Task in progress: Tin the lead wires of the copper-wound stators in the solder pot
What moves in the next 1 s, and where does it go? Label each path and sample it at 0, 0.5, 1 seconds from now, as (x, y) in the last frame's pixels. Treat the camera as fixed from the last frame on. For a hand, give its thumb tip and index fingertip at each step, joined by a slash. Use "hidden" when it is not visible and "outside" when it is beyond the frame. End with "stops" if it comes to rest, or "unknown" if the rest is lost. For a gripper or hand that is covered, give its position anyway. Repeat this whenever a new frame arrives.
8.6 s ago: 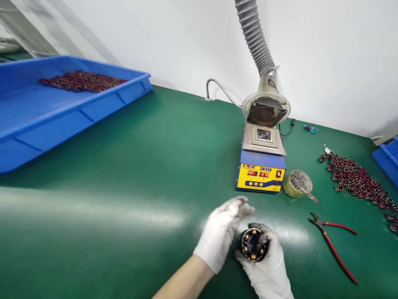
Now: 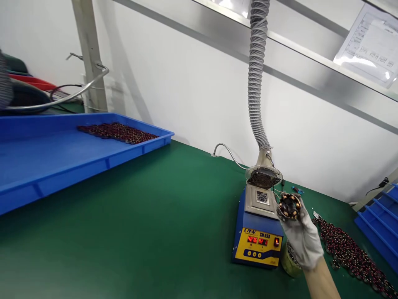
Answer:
black copper-wound stator: (289, 207) (264, 246) (287, 291)
right hand: (300, 210)/(295, 198) (260, 264)/(243, 264) outside/(287, 265)

